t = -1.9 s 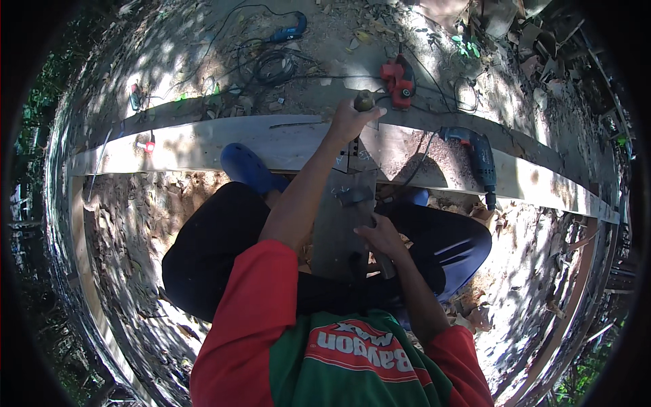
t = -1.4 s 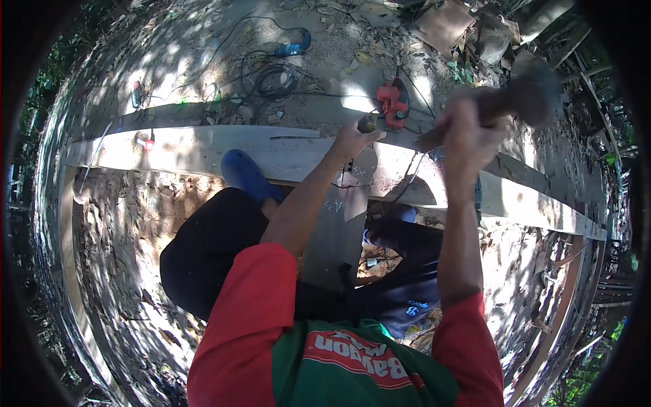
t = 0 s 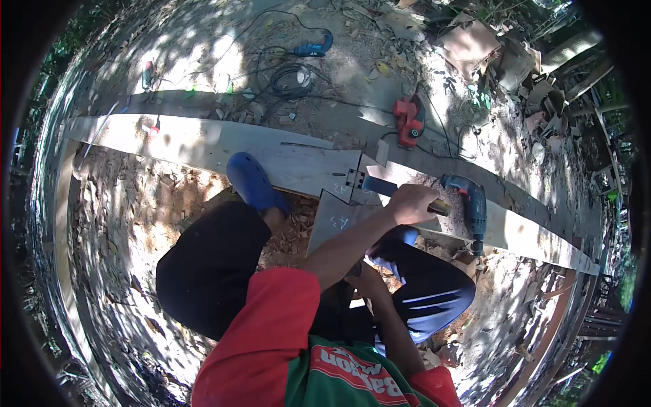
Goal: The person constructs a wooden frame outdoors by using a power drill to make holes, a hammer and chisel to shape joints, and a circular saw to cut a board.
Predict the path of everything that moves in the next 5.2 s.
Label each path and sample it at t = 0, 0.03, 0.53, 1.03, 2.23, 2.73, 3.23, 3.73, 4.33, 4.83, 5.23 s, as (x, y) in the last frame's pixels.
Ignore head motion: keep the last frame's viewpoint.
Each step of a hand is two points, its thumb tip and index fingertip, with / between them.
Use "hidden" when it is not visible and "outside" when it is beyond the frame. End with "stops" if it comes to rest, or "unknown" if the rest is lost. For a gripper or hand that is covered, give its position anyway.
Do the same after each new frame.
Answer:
chisel with yellow-green handle: (405, 194) (404, 194) (392, 186) (394, 185) (385, 192) (331, 113) (400, 202) (393, 188) (385, 178) stops
hammer with wooden handle: (358, 273) (357, 272) (455, 274) (559, 286) (394, 267) (368, 264) (379, 274) (372, 269) (502, 259) (432, 215) (605, 306)
left hand: (433, 216)/(430, 201) (432, 213)/(430, 198) (419, 198)/(415, 184) (420, 196)/(418, 182) (404, 202)/(410, 191) (369, 117)/(355, 107) (424, 220)/(421, 206) (419, 200)/(417, 186) (412, 186)/(406, 171) (413, 189)/(412, 168) (412, 191)/(410, 176)
right hand: (345, 278)/(354, 266) (346, 278)/(354, 267) (448, 268)/(449, 262) (562, 271)/(556, 278) (385, 268)/(389, 269) (357, 264)/(361, 266) (368, 270)/(370, 270) (361, 269)/(364, 270) (493, 255)/(497, 252) (421, 214)/(425, 216) (615, 294)/(613, 295)

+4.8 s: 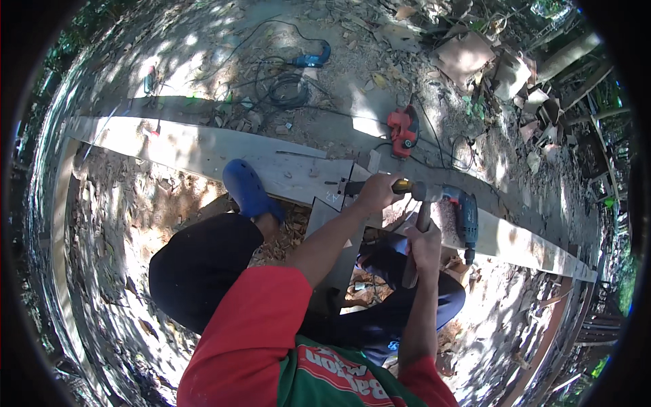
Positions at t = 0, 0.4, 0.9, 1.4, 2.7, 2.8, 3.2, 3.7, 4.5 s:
chisel with yellow-green handle: (379, 187) (379, 192) (380, 196) (326, 124) (362, 158) (362, 158) (371, 168) (371, 169) (356, 164)
hammer with wooden handle: (421, 224) (599, 309) (476, 261) (370, 268) (346, 275) (347, 275) (364, 271) (408, 188) hidden
left hand: (404, 198)/(403, 179) (403, 201)/(402, 186) (405, 211)/(406, 193) (345, 127)/(338, 126) (381, 170)/(372, 165) (381, 170)/(370, 165) (389, 182)/(371, 173) (385, 182)/(378, 173) (376, 179)/(370, 170)
right hand: (410, 222)/(414, 224) (609, 297)/(607, 299) (465, 259)/(465, 262) (359, 266)/(362, 269) (339, 282)/(346, 272) (338, 282)/(345, 272) (354, 274)/(358, 271) (410, 189)/(415, 189) unknown

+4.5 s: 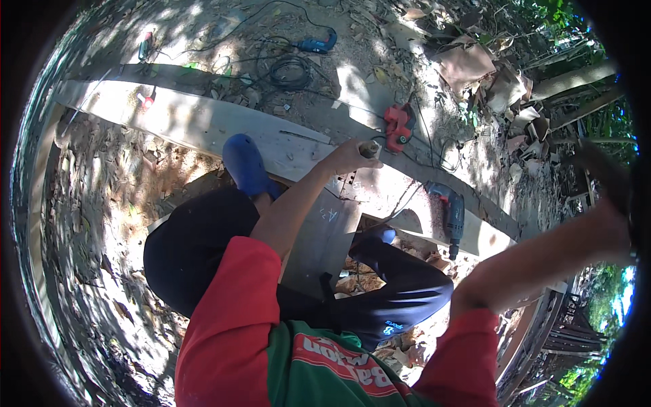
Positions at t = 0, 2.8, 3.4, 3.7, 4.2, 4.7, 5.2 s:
chisel with yellow-green handle: (365, 153) (369, 159) (366, 139) (356, 153) (348, 142) (341, 144) (357, 158)
left hand: (384, 169)/(377, 160) (383, 173)/(378, 162) (389, 151)/(382, 150) (370, 161)/(362, 156) (340, 118)/(338, 125) (357, 132)/(348, 137) (371, 162)/(362, 161)

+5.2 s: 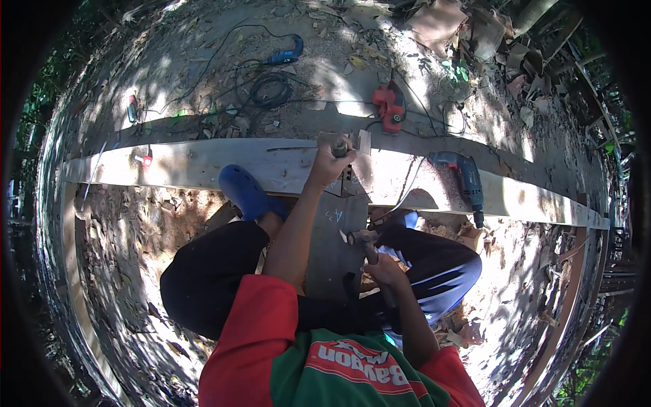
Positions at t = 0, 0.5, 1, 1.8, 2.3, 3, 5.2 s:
chisel with yellow-green handle: (341, 154) (324, 140) (300, 154) (356, 138) (360, 140) (354, 148) (368, 150)
hammer with wooden handle: (374, 260) (376, 261) (375, 259) (375, 258) (375, 259) (507, 210) hidden
left hand: (356, 153)/(347, 155) (320, 123)/(315, 128) (297, 136)/(292, 143) (376, 146)/(368, 144) (381, 149)/(372, 146) (378, 158)/(365, 153) (382, 163)/(375, 151)
right hand: (363, 269)/(368, 270) (366, 270)/(373, 273) (364, 268)/(372, 271) (363, 268)/(371, 270) (365, 267)/(371, 270) (456, 202)/(469, 200) unknown

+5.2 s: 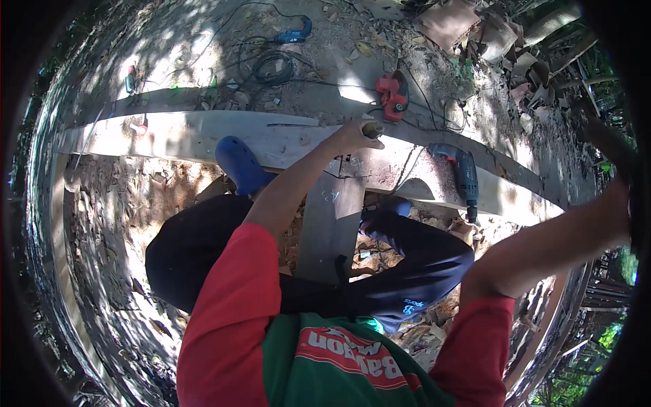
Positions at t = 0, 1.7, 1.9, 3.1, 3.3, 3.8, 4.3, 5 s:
chisel with yellow-green handle: (368, 133) (355, 128) (360, 133) (360, 136) (343, 115) (351, 123) (359, 127) (371, 132)
hammer with wooden handle: hidden (626, 187) (582, 199) (371, 230) (350, 238) (353, 239) (356, 242) (374, 232)
left hand: (381, 147)/(376, 135) (370, 140)/(363, 132) (379, 141)/(371, 133) (372, 148)/(367, 138) (369, 124)/(360, 123) (373, 129)/(361, 127) (379, 136)/(367, 132) (388, 144)/(376, 131)

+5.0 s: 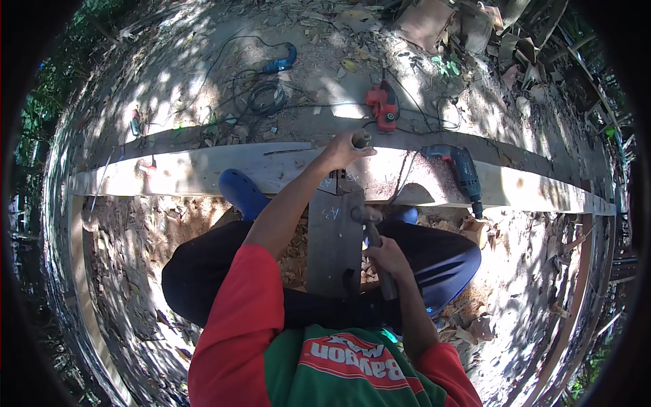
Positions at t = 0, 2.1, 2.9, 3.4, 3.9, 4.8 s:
chisel with yellow-green handle: (357, 146) (333, 148) (334, 134) (332, 149) (345, 151) (313, 163)
hammer with wooden handle: (376, 243) (356, 154) (366, 255) (435, 192) hidden (369, 250)
left hand: (375, 154)/(363, 144) (352, 147)/(348, 142) (352, 132)/(342, 137) (351, 149)/(340, 151) (356, 157)/(348, 154) (326, 162)/(317, 161)
right hand: (366, 251)/(369, 251) (349, 167)/(364, 166) (362, 265)/(369, 260) (422, 201)/(430, 190) (478, 71)/(507, 68) (360, 258)/(371, 252)

